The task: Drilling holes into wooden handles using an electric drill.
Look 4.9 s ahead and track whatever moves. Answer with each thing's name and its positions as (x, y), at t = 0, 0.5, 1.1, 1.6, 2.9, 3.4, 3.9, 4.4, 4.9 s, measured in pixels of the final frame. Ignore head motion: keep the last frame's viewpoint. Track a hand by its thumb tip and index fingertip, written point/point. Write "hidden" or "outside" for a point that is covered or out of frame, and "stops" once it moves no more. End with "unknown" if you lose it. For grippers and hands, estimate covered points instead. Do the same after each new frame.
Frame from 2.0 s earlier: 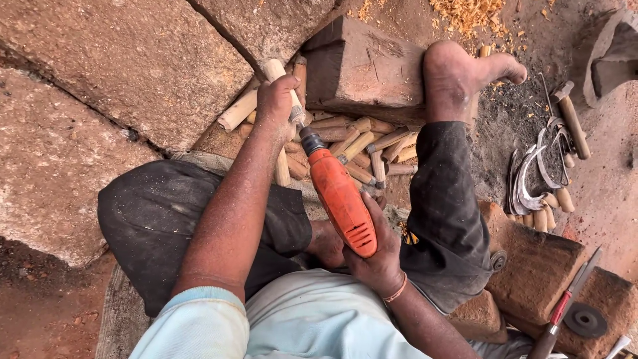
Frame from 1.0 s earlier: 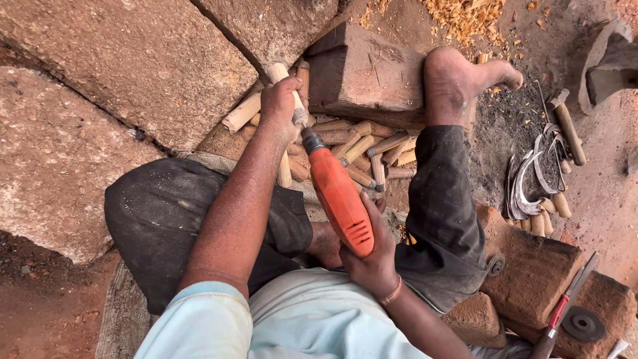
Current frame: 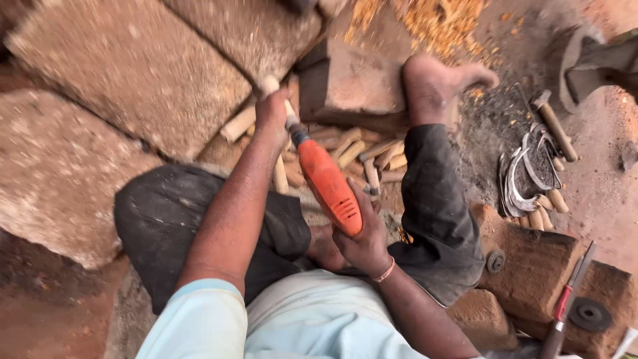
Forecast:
orange electric drill: (328, 183) (370, 259) outside outside (357, 211) (402, 236) (450, 230) (433, 230) (442, 240)
pale wooden handle with metal ferrule: (280, 102) (298, 126) (372, 221) (412, 287) (289, 101) (274, 77) (371, 190) (309, 146) (313, 124)
left hand: (287, 89)/(286, 93) (311, 111)/(308, 111) (396, 218)/(393, 203) (453, 286)/(436, 275) (302, 89)/(302, 95) (279, 53)/(280, 59) (383, 185)/(410, 169) (312, 162)/(319, 131) (321, 133)/(324, 107)
right hand: (338, 229)/(353, 183) (360, 316)/(366, 277) outside outside (363, 261)/(385, 210) (397, 287)/(409, 245) (449, 261)/(437, 230) (434, 260)/(423, 233) (440, 270)/(434, 241)

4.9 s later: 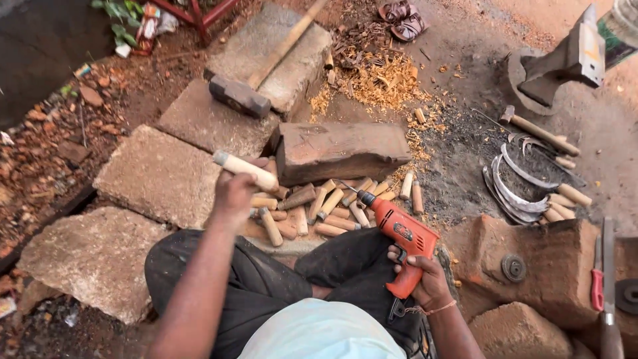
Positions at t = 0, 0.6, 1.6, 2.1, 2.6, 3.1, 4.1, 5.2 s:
orange electric drill: (404, 232) (390, 218) (347, 229) (329, 247) (333, 248) (325, 250) stops
pale wooden handle with metal ferrule: (246, 171) (236, 160) (245, 168) (248, 171) (248, 172) (245, 162) (251, 163) (256, 167)
left hand: (253, 174)/(252, 158) (209, 147)/(229, 149) (218, 162)/(235, 159) (224, 166)/(238, 163) (225, 165)/(238, 164) (229, 145)/(240, 151) (245, 148)/(251, 154) (253, 153)/(256, 157)
right hand: (410, 259)/(401, 237) (393, 265)/(391, 228) (357, 273)/(353, 241) (345, 283)/(350, 236) (348, 285)/(347, 239) (341, 287)/(338, 243) (341, 285)/(342, 241) (336, 284)/(340, 238)

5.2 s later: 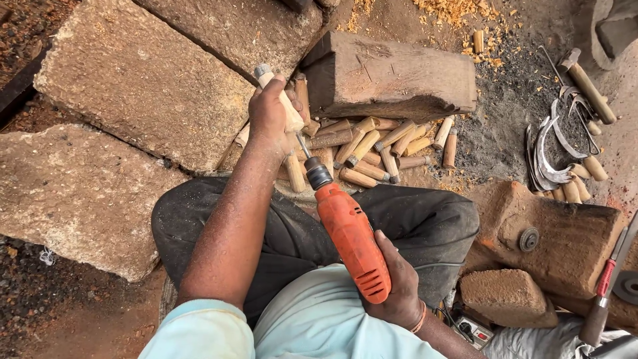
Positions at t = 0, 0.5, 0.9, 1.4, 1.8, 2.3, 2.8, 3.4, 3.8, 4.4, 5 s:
orange electric drill: (351, 237) (364, 226) (359, 231) (360, 232) (359, 229) (355, 229) (356, 233) (363, 220) (362, 224) (351, 241) (341, 219)
pale wooden handle with metal ferrule: (279, 98) (277, 95) (281, 96) (280, 95) (283, 97) (286, 96) (288, 92) (289, 93) (288, 95) (285, 111) (263, 104)
left hand: (280, 77)/(282, 82) (278, 74)/(283, 80) (284, 76)/(285, 79) (288, 81)/(287, 81) (290, 83)/(289, 83) (294, 78)/(292, 85) (301, 81)/(297, 83) (292, 77)/(295, 84) (292, 78)/(293, 82) (295, 93)/(293, 93) (283, 96)/(283, 99)
right hand: (360, 274)/(383, 234) (364, 271)/(389, 223) (360, 270)/(382, 229) (363, 269)/(384, 231) (361, 266)/(386, 224) (357, 267)/(383, 221) (352, 268)/(384, 225) (355, 262)/(385, 215) (353, 269)/(382, 218) (352, 277)/(379, 236) (343, 265)/(366, 209)

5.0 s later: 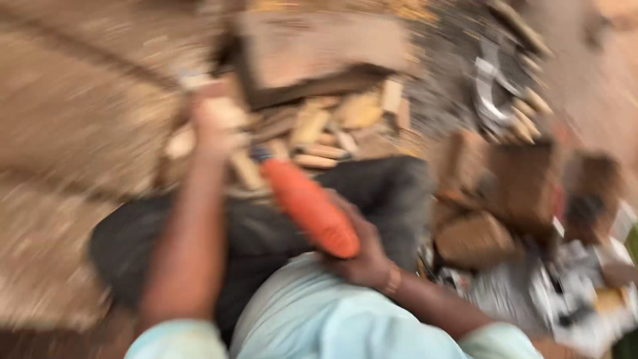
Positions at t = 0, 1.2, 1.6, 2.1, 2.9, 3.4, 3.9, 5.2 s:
orange electric drill: (307, 204) (323, 195) (324, 189) (320, 191) (311, 185) (320, 188) (404, 199) (457, 200)
pale wooden handle with metal ferrule: (211, 100) (240, 101) (242, 105) (244, 104) (245, 102) (245, 104) (227, 98) (412, 138)
left hand: (230, 88)/(232, 91) (245, 86)/(244, 87) (245, 92)/(247, 96) (251, 91)/(250, 95) (255, 89)/(253, 91) (251, 90)/(250, 92) (232, 85)/(228, 83) (412, 142)/(402, 134)
right hand: (316, 250)/(330, 189) (329, 229)/(344, 174) (330, 229)/(341, 174) (328, 231)/(338, 177) (321, 216)/(329, 167) (337, 231)/(339, 179) (412, 251)/(399, 213) (454, 233)/(444, 207)

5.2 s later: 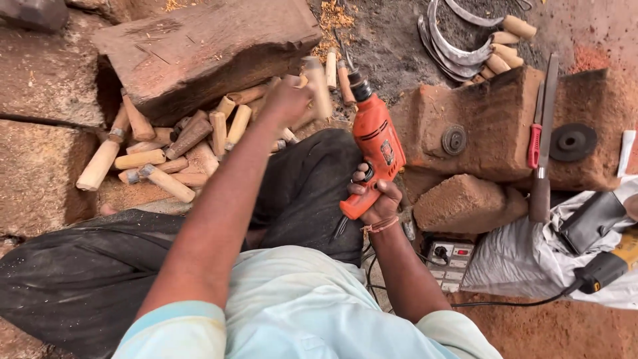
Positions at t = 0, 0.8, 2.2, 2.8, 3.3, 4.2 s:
orange electric drill: (377, 142) (258, 120) (320, 180) (324, 167) (326, 166) (329, 166)
pale wooden handle with metal ferrule: (318, 88) hidden (300, 88) stops
yellowish wooden handle with metal ferrule: (238, 127) (238, 127) (238, 127) (238, 127) (234, 125) (161, 219)
left hand: (310, 92)/(304, 86) (180, 81)/(190, 89) (285, 155)/(308, 150) (171, 162)/(163, 151) (231, 148)/(214, 138) (143, 211)/(165, 169)
right hand: (380, 181)/(369, 154) (367, 258)/(358, 231) (326, 224)/(316, 185) (338, 201)/(324, 170) (341, 200)/(328, 171) (345, 196)/(331, 170)

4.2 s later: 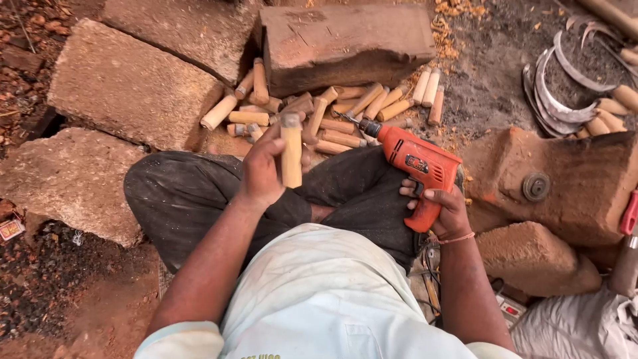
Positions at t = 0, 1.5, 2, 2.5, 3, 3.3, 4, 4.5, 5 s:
orange electric drill: (419, 163) (432, 168) (425, 162) (420, 165) (433, 168) (423, 162) (441, 169) (356, 179) (348, 171)
yellowish wooden handle with metal ferrule: (291, 150) (230, 127) (268, 135) (254, 146) (207, 45) (169, 25) (203, 91) (211, 87) (218, 87)
left hand: (282, 139)/(303, 115) (245, 132)/(217, 110) (289, 144)/(261, 119) (257, 142)/(254, 133) (182, 105)/(171, 91) (190, 50)/(162, 30) (182, 76)/(208, 73) (193, 80)/(215, 69) (199, 81)/(222, 70)
right hand: (428, 193)/(418, 169) (438, 199)/(429, 173) (435, 195)/(424, 170) (430, 195)/(421, 171) (442, 200)/(433, 175) (431, 194)/(421, 171) (421, 224)/(423, 184) (364, 226)/(370, 171) (355, 220)/(361, 167)

